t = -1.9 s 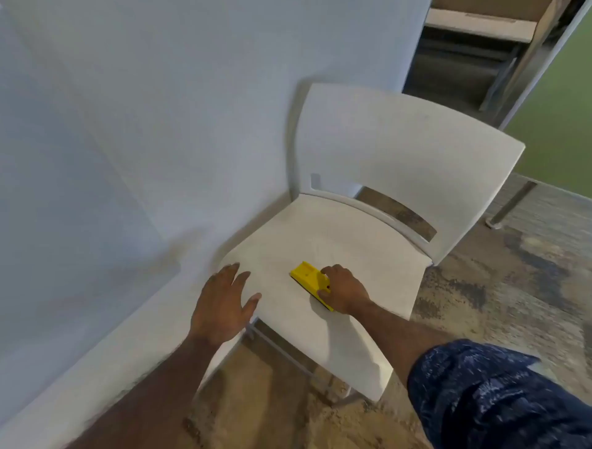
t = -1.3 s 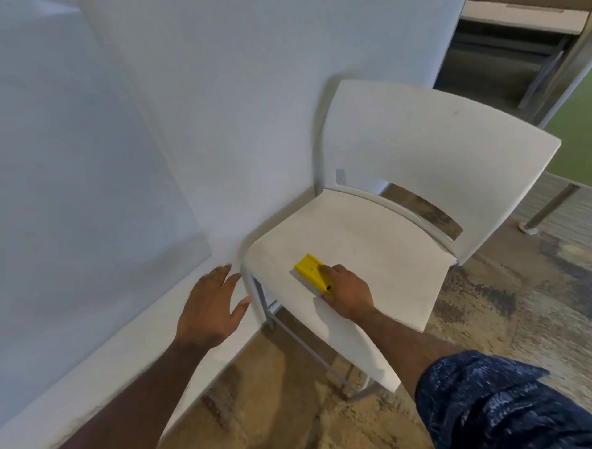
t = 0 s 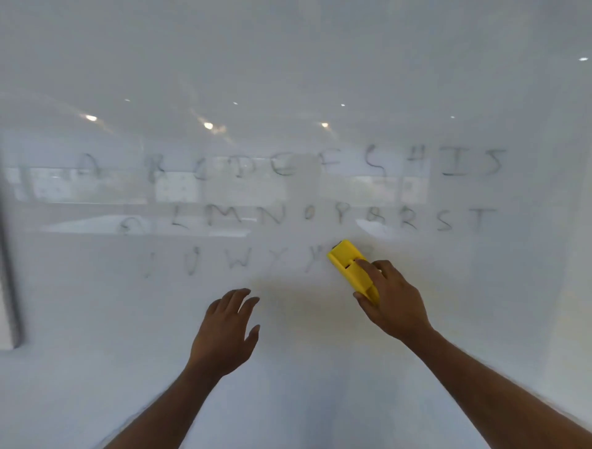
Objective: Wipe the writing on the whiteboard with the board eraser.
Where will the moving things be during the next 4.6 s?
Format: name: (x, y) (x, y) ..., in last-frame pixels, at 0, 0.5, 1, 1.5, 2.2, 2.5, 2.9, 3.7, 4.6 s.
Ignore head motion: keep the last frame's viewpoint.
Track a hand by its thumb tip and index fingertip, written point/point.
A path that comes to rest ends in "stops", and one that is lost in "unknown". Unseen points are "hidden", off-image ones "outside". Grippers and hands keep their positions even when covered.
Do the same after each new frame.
yellow board eraser: (355, 269) (243, 191) (202, 169) (199, 177) (166, 170) (145, 180) (140, 162) (95, 153) (92, 144)
left hand: (253, 338)/(253, 308) (118, 289)/(116, 257) (32, 275)/(36, 253) (76, 275)/(71, 250) (91, 239)/(75, 211) (94, 237)/(77, 209) (93, 234)/(77, 202) (84, 227)/(61, 191) (84, 229)/(59, 193)
right hand: (355, 299)/(359, 265) (251, 216)/(247, 181) (214, 197)/(204, 166) (217, 199)/(199, 170) (190, 184)/(165, 157) (166, 197)/(145, 171) (159, 184)/(137, 153) (121, 171)/(92, 143) (121, 163)/(89, 136)

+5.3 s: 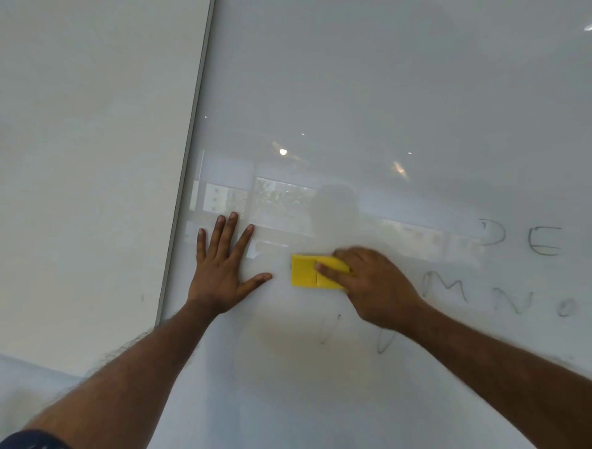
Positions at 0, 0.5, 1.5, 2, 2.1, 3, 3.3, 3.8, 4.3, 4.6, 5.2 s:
yellow board eraser: (320, 272) (332, 282) (331, 301) (333, 317) (343, 303) (329, 361) (389, 258) (392, 286) (402, 344) (400, 326) (423, 360)
left hand: (267, 271)/(247, 223) (284, 271)/(279, 234) (279, 275)/(272, 239) (278, 279)/(271, 243) (277, 281)/(271, 244) (275, 292)/(268, 256) (281, 291)/(274, 255) (312, 292)/(309, 255) (309, 296)/(305, 259) (318, 296)/(309, 259) (373, 290)/(370, 246)
right hand: (351, 284)/(323, 261) (359, 297)/(333, 271) (363, 314)/(330, 294) (365, 328)/(333, 309) (375, 313)/(344, 291) (363, 364)/(328, 351) (416, 283)/(397, 249) (421, 303)/(398, 274) (438, 346)/(403, 330) (428, 346)/(406, 321) (458, 380)/(430, 353)

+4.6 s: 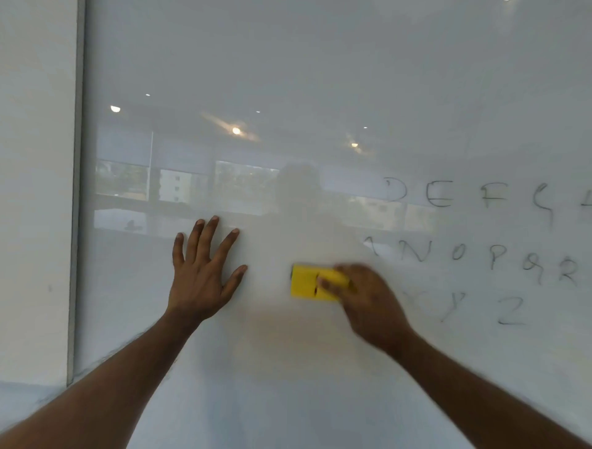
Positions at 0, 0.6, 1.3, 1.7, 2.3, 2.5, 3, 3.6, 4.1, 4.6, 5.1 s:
yellow board eraser: (319, 283) (342, 311) (364, 299) (378, 277) (388, 325) (397, 284) (392, 307) (402, 224) (410, 220) (419, 224) (416, 235)
left hand: (241, 264)/(231, 229) (294, 253)/(288, 210) (292, 254)/(286, 214) (296, 263)/(287, 230) (336, 255)/(327, 216) (334, 257)/(326, 219) (335, 257)/(325, 220) (334, 268)/(328, 214) (353, 268)/(335, 206) (347, 261)/(331, 213) (343, 259)/(324, 219)
right hand: (346, 298)/(323, 277) (373, 325)/(346, 304) (398, 304)/(368, 288) (409, 286)/(382, 268) (423, 320)/(388, 314) (433, 280)/(400, 270) (431, 301)/(394, 295) (435, 231)/(409, 211) (439, 237)/(418, 209) (442, 243)/(427, 214) (443, 253)/(425, 225)

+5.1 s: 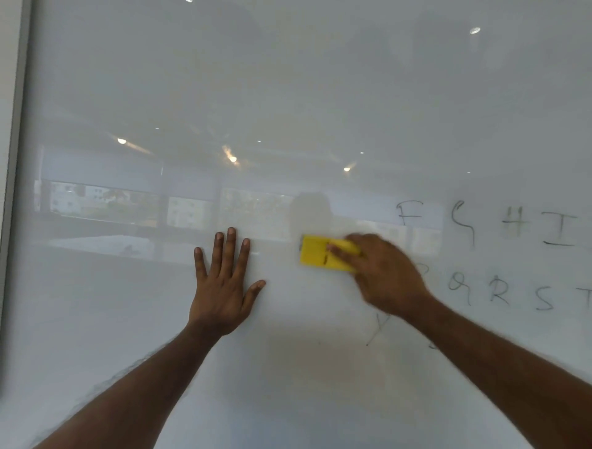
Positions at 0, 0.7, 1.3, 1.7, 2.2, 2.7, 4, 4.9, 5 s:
yellow board eraser: (329, 255) (360, 190) (367, 243) (379, 276) (393, 288) (408, 276) (412, 246) (418, 237) (443, 245)
left hand: (259, 279)/(242, 240) (260, 278)/(247, 238) (289, 269)/(284, 229) (292, 272)/(284, 232) (293, 274)/(286, 234) (304, 277)/(299, 238) (326, 251)/(319, 208) (338, 248)/(330, 207) (339, 249)/(331, 206)
right hand: (358, 273)/(335, 244) (374, 216)/(367, 178) (380, 273)/(374, 237) (399, 300)/(389, 268) (416, 309)/(404, 279) (429, 299)/(419, 268) (435, 272)/(421, 238) (439, 265)/(428, 230) (469, 272)/(455, 239)

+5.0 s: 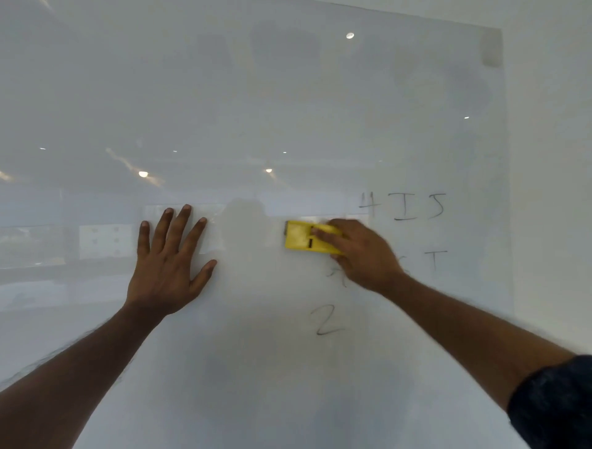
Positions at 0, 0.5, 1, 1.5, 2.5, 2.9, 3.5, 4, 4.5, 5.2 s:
yellow board eraser: (312, 237) (349, 239) (383, 231) (407, 225) (437, 214) (411, 245) (440, 261) (445, 264) (401, 262) (362, 279)
left hand: (211, 260)/(199, 218) (252, 256)/(246, 217) (262, 248)/(254, 209) (285, 243)/(276, 204) (283, 250)/(273, 211) (282, 254)/(272, 215) (273, 269)/(265, 230) (270, 278)/(262, 238) (265, 285)/(259, 246) (262, 288)/(255, 248)
right hand: (337, 258)/(319, 230) (369, 262)/(356, 232) (402, 255)/(390, 225) (426, 248)/(414, 218) (448, 238)/(445, 209) (430, 269)/(420, 240) (446, 288)/(449, 257) (446, 291)/(453, 261) (412, 284)/(408, 256) (382, 298)/(372, 272)

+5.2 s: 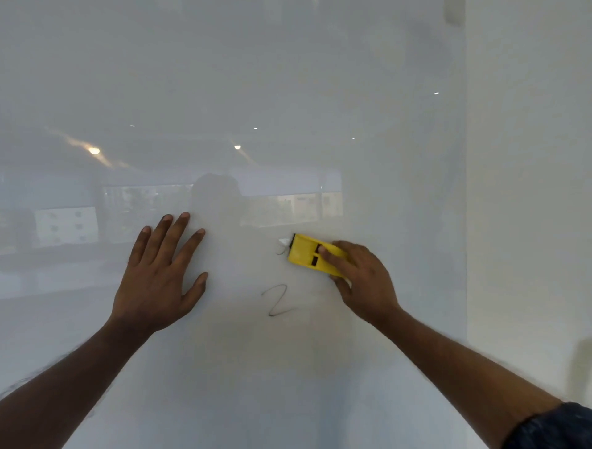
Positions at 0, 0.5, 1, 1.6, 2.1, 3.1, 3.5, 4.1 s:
yellow board eraser: (316, 256) (281, 266) (258, 287) (290, 302) (301, 303) (254, 302) (364, 202) (210, 240)
left hand: (203, 270)/(195, 227) (198, 272)/(192, 230) (182, 278)/(174, 235) (180, 283)/(172, 237) (179, 285)/(171, 239) (178, 287)/(171, 243) (170, 283)/(160, 236) (149, 270)/(124, 226)
right hand: (338, 274)/(326, 248) (307, 280)/(286, 258) (280, 306)/(265, 278) (309, 320)/(296, 295) (305, 330)/(307, 296) (266, 321)/(265, 292) (354, 221)/(377, 196) (228, 269)/(218, 231)

